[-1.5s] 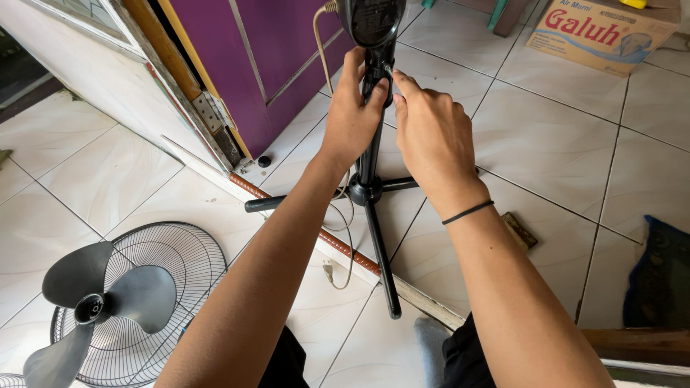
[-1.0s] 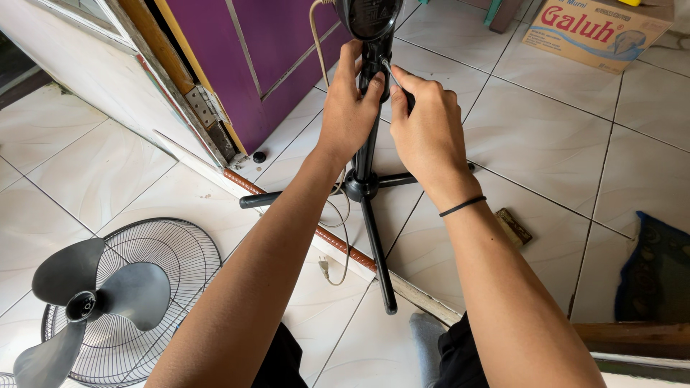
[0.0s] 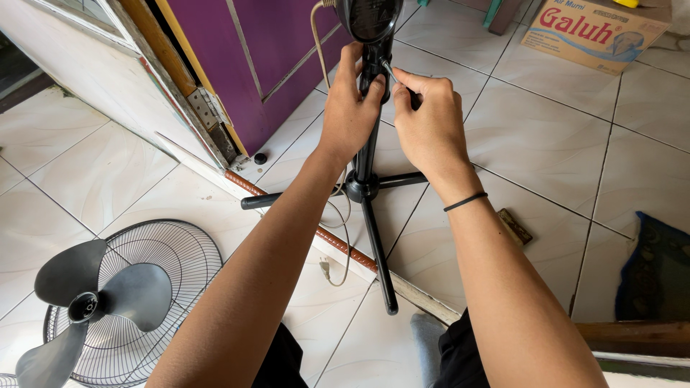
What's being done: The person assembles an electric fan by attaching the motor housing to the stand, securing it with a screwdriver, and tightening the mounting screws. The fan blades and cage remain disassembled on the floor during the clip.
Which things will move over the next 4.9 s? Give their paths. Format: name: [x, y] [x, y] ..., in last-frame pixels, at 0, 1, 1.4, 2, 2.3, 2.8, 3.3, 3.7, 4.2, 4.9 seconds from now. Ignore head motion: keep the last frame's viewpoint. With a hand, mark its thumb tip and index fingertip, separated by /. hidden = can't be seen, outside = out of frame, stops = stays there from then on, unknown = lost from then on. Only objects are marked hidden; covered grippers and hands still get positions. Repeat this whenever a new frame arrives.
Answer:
black-handled screwdriver: [405, 92] [399, 87] [403, 93] [402, 93] [401, 87] [404, 86] [426, 124] [467, 197] [472, 231] [473, 239]
left hand: [380, 77]/[367, 42] [380, 79]/[367, 41] [378, 79]/[364, 40] [381, 93]/[357, 40] [380, 89]/[357, 40] [380, 108]/[359, 50] [384, 138]/[376, 88] [394, 172]/[393, 129] [396, 178]/[394, 142] [377, 179]/[375, 152]
right hand: [395, 86]/[393, 68] [395, 82]/[391, 71] [394, 91]/[397, 77] [390, 89]/[385, 91] [391, 84]/[384, 92] [395, 82]/[388, 86] [415, 125]/[415, 127] [460, 203]/[464, 191] [468, 237]/[478, 220] [339, 246]/[364, 232]

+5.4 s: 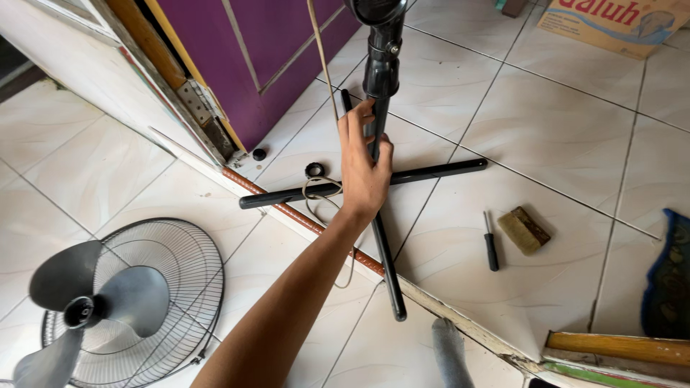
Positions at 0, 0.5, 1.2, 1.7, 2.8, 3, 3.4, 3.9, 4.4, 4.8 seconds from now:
black pedestal fan stand with motor: [381, 82] [380, 82] [385, 83] [386, 87] [409, 80] [417, 90] [426, 100] [427, 103] [424, 105] [413, 107]
beige power cord: [322, 194] [322, 194] [322, 194] [322, 194] [322, 194] [322, 194] [322, 194] [348, 177] [299, 157] [272, 154]
left hand: [381, 141]/[372, 102] [379, 136]/[366, 99] [399, 131]/[359, 78] [403, 124]/[358, 73] [430, 96]/[407, 44] [441, 104]/[424, 43] [366, 127]/[340, 106] [353, 175]/[322, 178] [294, 163]/[296, 169] [265, 159]/[260, 166]
right hand: [324, 261]/[351, 219] [407, 146]/[436, 106] [368, 32]/[373, 19] [368, 38]/[374, 24] [388, 16]/[395, 4] [388, 5]/outside [401, 6]/outside [416, 9]/outside [411, 17]/outside [394, 23]/outside

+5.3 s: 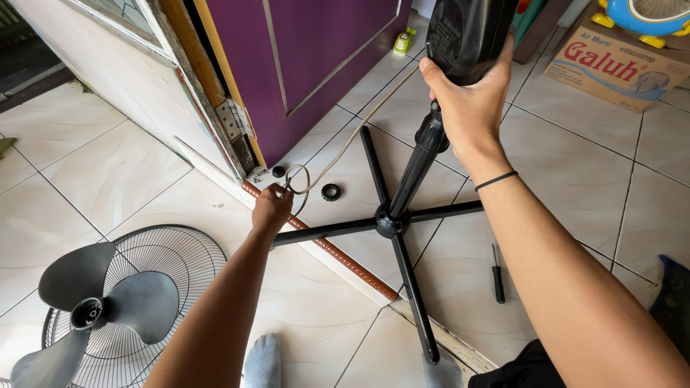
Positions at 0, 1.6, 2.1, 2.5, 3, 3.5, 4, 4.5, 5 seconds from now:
black pedestal fan stand with motor: [432, 135] [435, 114] [441, 116] [438, 119] [450, 121] [447, 121] [449, 121] [439, 116] [434, 125]
beige power cord: [296, 181] [375, 189] stops
left hand: [291, 192]/[287, 193] outside outside outside outside outside outside outside outside
right hand: [423, 61]/[471, 25] outside unknown

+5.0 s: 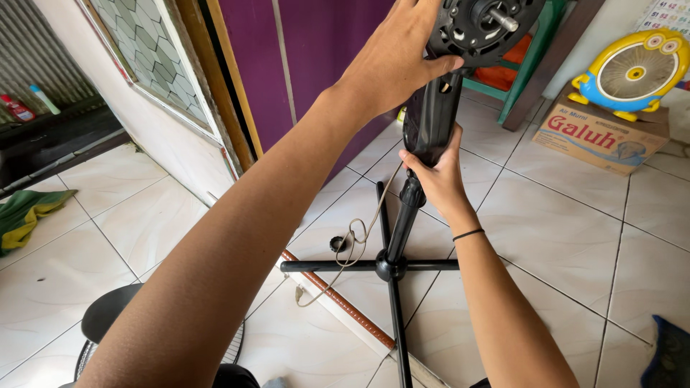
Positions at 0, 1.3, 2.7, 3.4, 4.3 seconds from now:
left hand: [459, 62]/outside [479, 51]/[466, 11] [465, 82]/outside [462, 69]/outside [467, 64]/outside
right hand: [404, 154]/[434, 122] [423, 140]/[476, 111] [415, 145]/[457, 117] stops

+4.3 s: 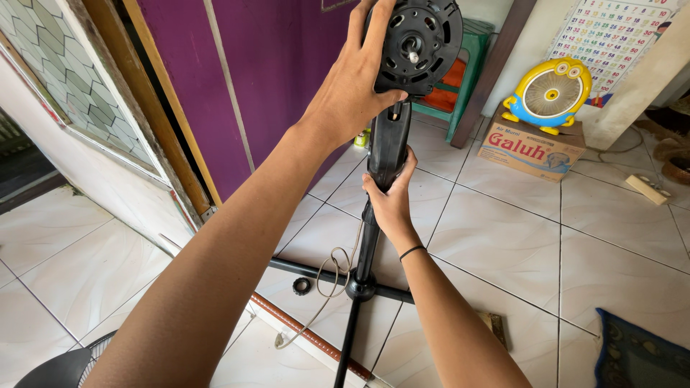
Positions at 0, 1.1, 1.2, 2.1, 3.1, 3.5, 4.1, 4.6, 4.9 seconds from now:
bunch of small metal screws: hidden hidden hidden hidden [220, 263] [223, 265] [231, 268] [240, 269] [253, 271]
left hand: [401, 100]/outside [394, 104]/[381, 1] [392, 106]/[369, 6] [268, 216]/[255, 188] [206, 266]/[209, 261] [211, 271]/[214, 268] [220, 271]/[223, 269] [228, 268]/[239, 267] [243, 271]/[261, 268]
right hand: [365, 177]/[401, 146] [363, 176]/[401, 144] [362, 176]/[403, 143] [322, 258]/[332, 241] [227, 267]/[223, 258] [229, 267]/[225, 261] [239, 272]/[234, 265] [241, 269]/[240, 263] [252, 273]/[250, 266]

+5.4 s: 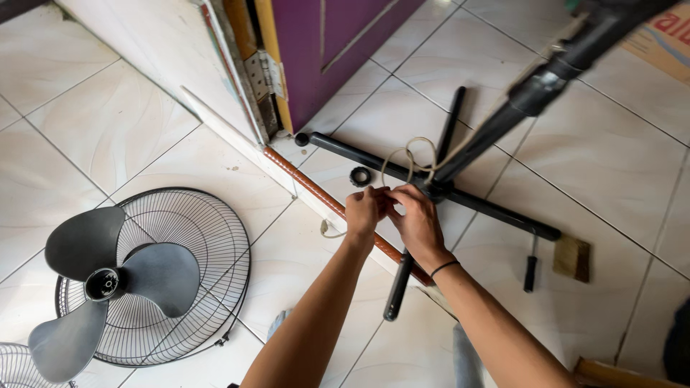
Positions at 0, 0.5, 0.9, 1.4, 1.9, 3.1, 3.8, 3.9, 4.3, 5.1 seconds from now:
black-handled screwdriver: [532, 265] [532, 265] [532, 265] [532, 265] [533, 269] [549, 269] [563, 207] [572, 183] [680, 75] [671, 77]
small metal screw: hidden hidden hidden hidden hidden [501, 226] [543, 185] [557, 162] outside outside
bunch of small metal screws: [387, 195] [468, 240] [488, 257] stops
left hand: [369, 187]/[387, 192] [449, 224]/[460, 231] [466, 237]/[469, 239] [473, 241]/[474, 241] [485, 257]/[485, 248] [511, 243]/[510, 240] [541, 177]/[542, 176] [554, 150]/[557, 150] [640, 15]/outside outside
right hand: [389, 208]/[386, 192] [471, 250]/[473, 239] [485, 262]/[485, 254] [513, 258]/[521, 252] [527, 277]/[541, 269] [538, 275]/[553, 267] [552, 216]/[574, 207] [562, 193]/[588, 182] [669, 101]/outside [677, 80]/[680, 59]

